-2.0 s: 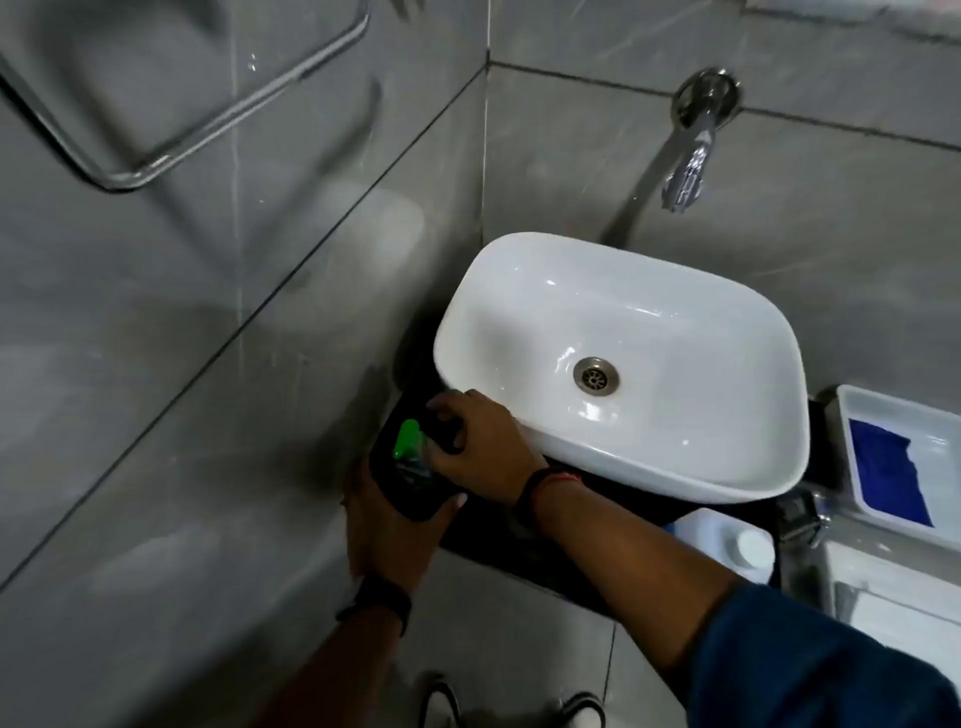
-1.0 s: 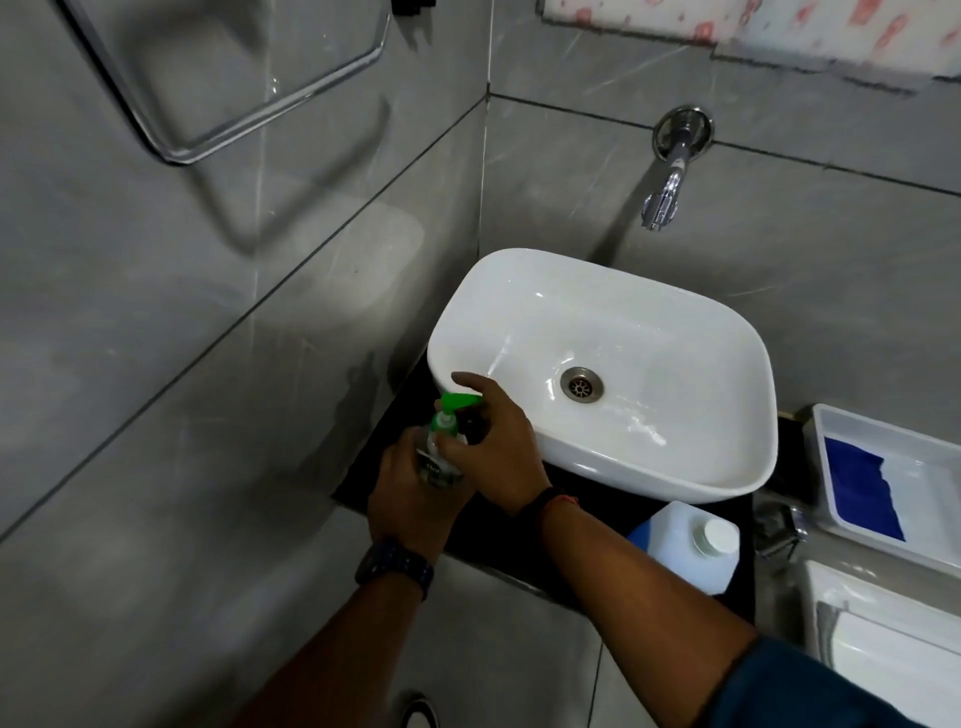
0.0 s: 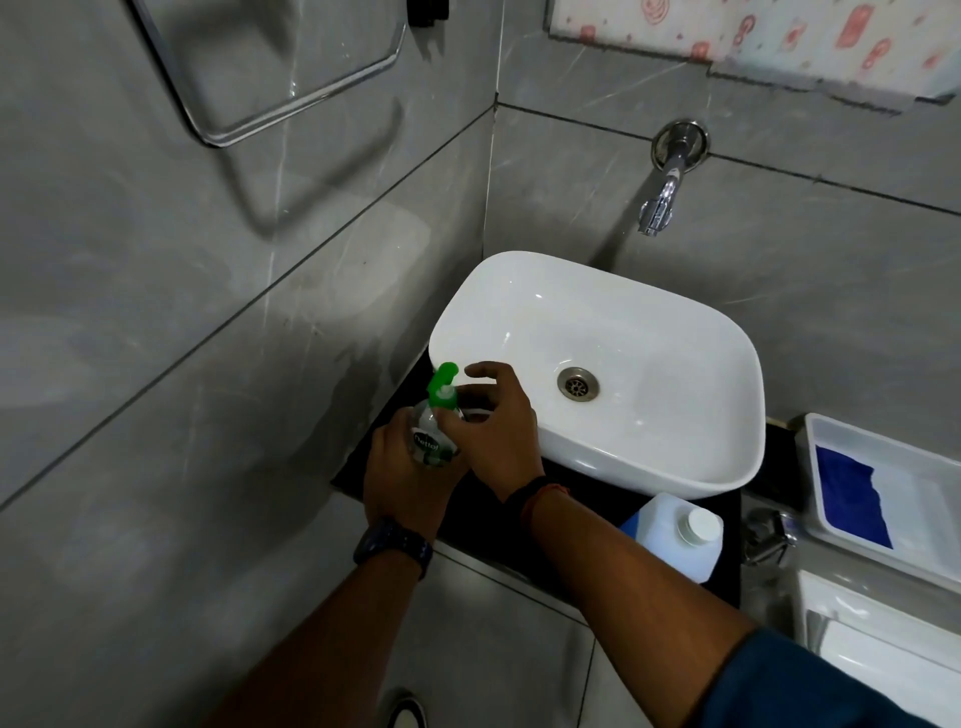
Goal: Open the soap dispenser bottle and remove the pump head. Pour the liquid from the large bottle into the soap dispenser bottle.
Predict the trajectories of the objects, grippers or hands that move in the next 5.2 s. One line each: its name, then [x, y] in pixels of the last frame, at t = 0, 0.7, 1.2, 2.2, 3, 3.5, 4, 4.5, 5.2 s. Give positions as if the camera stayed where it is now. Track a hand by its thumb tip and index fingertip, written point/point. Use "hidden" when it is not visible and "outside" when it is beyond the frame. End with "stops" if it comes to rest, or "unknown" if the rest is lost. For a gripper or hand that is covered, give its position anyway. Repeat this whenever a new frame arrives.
small clear soap dispenser bottle: [434, 435] [440, 415] [441, 418] [401, 431] [391, 443] [419, 454] stops
green pump head: [443, 393] [457, 372] [460, 351] [485, 464] [468, 469] [475, 471] [482, 474] stops
white bottle cap: [703, 525] [703, 525] [703, 525] [703, 525] [703, 525] [703, 525] [703, 523] [689, 517] [633, 485]
left hand: [466, 435]/[425, 411] [476, 419]/[442, 387] [476, 423]/[434, 395] [443, 443]/[383, 407] [436, 446]/[361, 405] [643, 451]/[597, 418] [709, 544]/[714, 491] [713, 556]/[685, 481] [647, 497]/[627, 476]
right hand: [429, 412]/[461, 376] [432, 384]/[452, 354] [444, 363]/[477, 335] [485, 469]/[484, 455] [452, 469]/[462, 445] [714, 456]/[711, 432] [663, 589]/[699, 511] [650, 568]/[680, 503] [651, 576]/[677, 506]

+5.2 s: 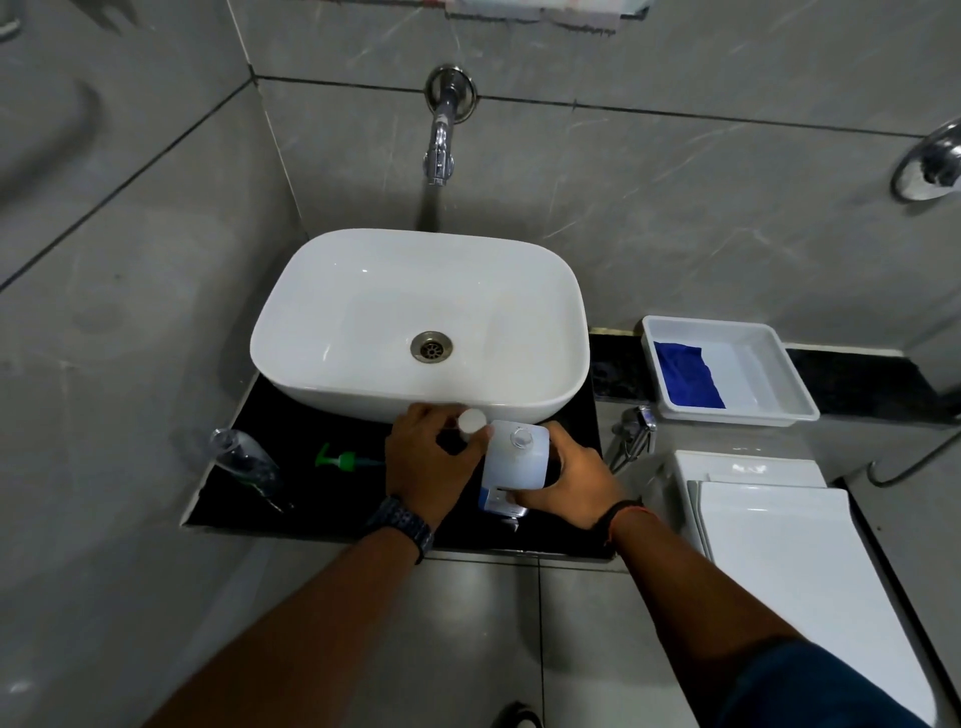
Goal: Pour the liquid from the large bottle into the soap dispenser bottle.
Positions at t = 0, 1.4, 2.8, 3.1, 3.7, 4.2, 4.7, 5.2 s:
small clear soap dispenser bottle: [246, 461] [245, 459] [402, 354] [412, 354] [423, 344] [421, 340] [421, 335] [428, 339]
large bottle of blue liquid: [515, 468] [508, 463] [550, 357] [562, 345] [579, 328] [590, 320] [594, 309] [599, 311]
white bottle cap: [471, 423] [452, 489] stops
left hand: [486, 430]/[466, 417] [293, 459]/[235, 454] [464, 366]/[390, 326] [476, 367]/[405, 324] [481, 361]/[414, 312] [480, 359]/[414, 305] [482, 356]/[414, 300] [489, 359]/[420, 303]
right hand: [508, 499]/[519, 430] [499, 496]/[512, 426] [516, 373]/[520, 293] [524, 365]/[526, 283] [533, 350]/[523, 261] [532, 343]/[521, 251] [533, 335]/[521, 241] [534, 337]/[522, 241]

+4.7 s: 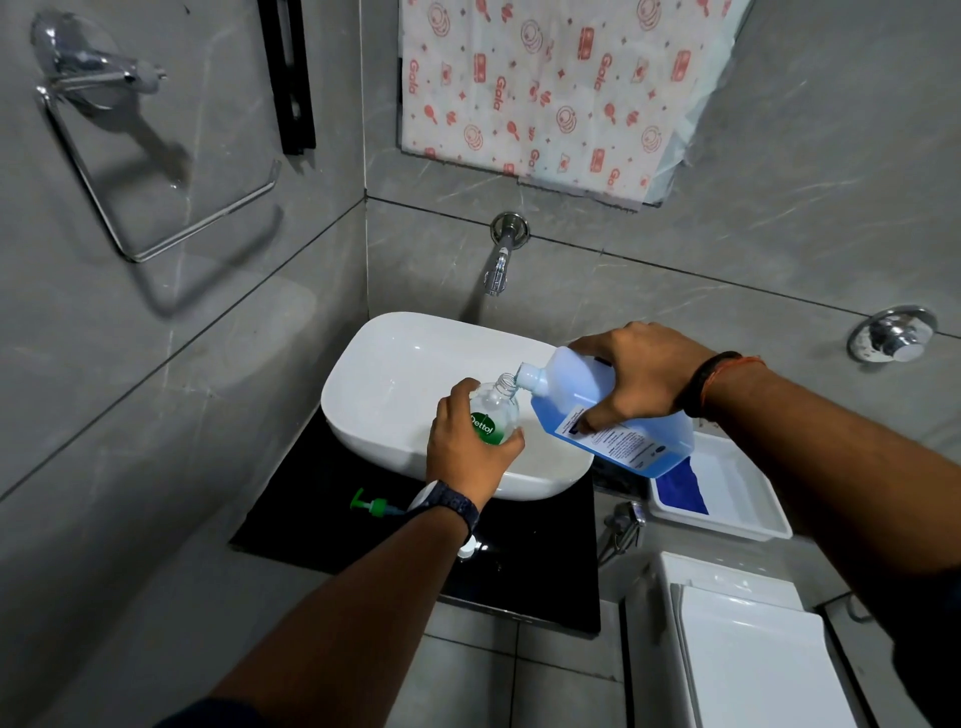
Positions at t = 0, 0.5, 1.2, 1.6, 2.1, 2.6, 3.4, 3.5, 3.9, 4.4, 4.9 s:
small clear soap dispenser bottle: [491, 414] [496, 417] [497, 414] [497, 413] [500, 407] [503, 403] [512, 405] stops
large bottle of blue liquid: [610, 414] [613, 416] [615, 413] [615, 412] [619, 408] [624, 404] [636, 402] stops
left hand: [521, 435]/[477, 386] [526, 438]/[481, 389] [528, 435]/[484, 387] [530, 431]/[482, 384] [532, 426]/[485, 380] [536, 423]/[488, 375] [544, 424]/[497, 376] stops
right hand: [570, 427]/[563, 359] [571, 428]/[563, 359] [574, 426]/[569, 363] [573, 422]/[567, 358] [577, 419]/[568, 347] [582, 416]/[573, 343] [591, 415]/[583, 349] [591, 414]/[586, 349] [591, 412]/[585, 346] stops

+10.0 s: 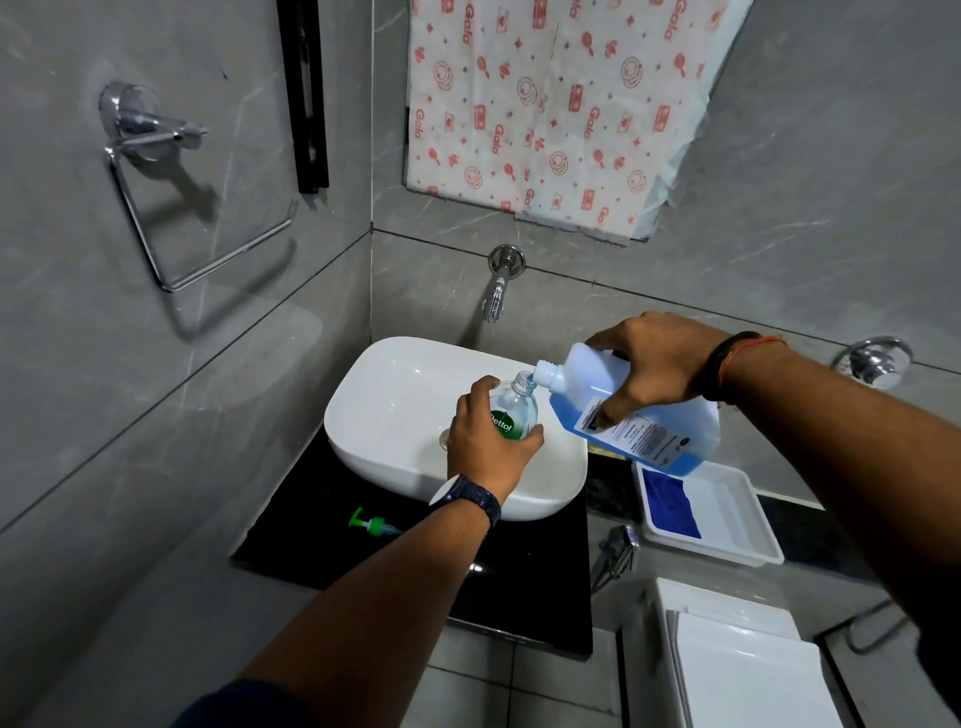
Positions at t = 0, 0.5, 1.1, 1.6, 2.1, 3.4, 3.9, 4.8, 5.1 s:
small clear soap dispenser bottle: [510, 411] [514, 409] [516, 407] [514, 408] [514, 408] [518, 408] [518, 409] [516, 407] [505, 393]
large bottle of blue liquid: [632, 410] [634, 405] [636, 402] [633, 402] [635, 402] [642, 403] [642, 404] [639, 403] [607, 404]
left hand: [543, 432]/[498, 384] [544, 430]/[501, 382] [546, 427]/[503, 380] [544, 427]/[500, 380] [545, 428]/[500, 380] [548, 427]/[503, 380] [548, 428]/[504, 382] [545, 426]/[500, 379] [541, 410]/[492, 367]

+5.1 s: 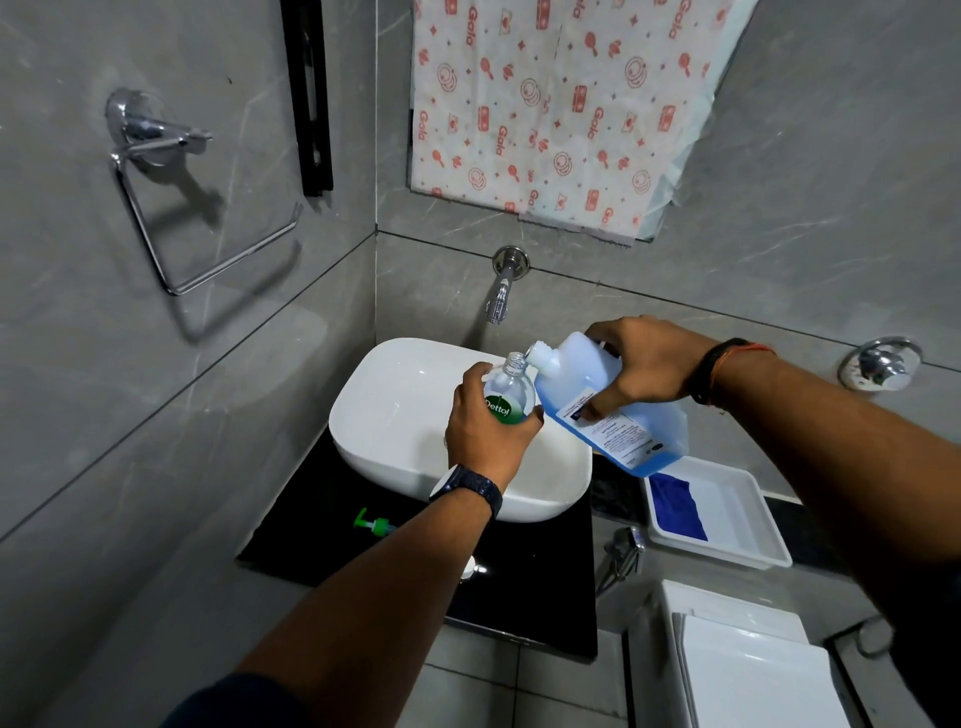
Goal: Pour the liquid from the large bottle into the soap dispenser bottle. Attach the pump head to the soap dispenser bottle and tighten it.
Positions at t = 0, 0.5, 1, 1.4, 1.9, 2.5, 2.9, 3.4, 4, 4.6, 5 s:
small clear soap dispenser bottle: [508, 395] [393, 423] [299, 488] [301, 513] [306, 514] [305, 514] [323, 510] [363, 481] [381, 467] [386, 462] [388, 458]
green pump head: [381, 527] [381, 527] [381, 527] [381, 527] [381, 527] [359, 511] [339, 398] [359, 395] [378, 420] [384, 417] [388, 414]
large bottle of blue liquid: [610, 407] [530, 464] [510, 529] [510, 534] [500, 537] stops
left hand: [544, 412]/[495, 369] [428, 435]/[381, 412] [339, 492]/[299, 469] [340, 517]/[302, 494] [343, 520]/[304, 492] [339, 521]/[298, 494] [362, 522]/[324, 488] [397, 498]/[357, 460] [415, 476]/[370, 445] [419, 476]/[376, 438] [419, 475]/[380, 435]
right hand: [575, 416]/[579, 360] [529, 492]/[541, 438] [518, 561]/[527, 508] [517, 576]/[533, 515] [447, 576]/[473, 589] [370, 518]/[365, 503] [334, 409]/[345, 392] [352, 414]/[359, 393] [372, 444]/[379, 425] [380, 434]/[389, 418] [379, 435]/[388, 411]

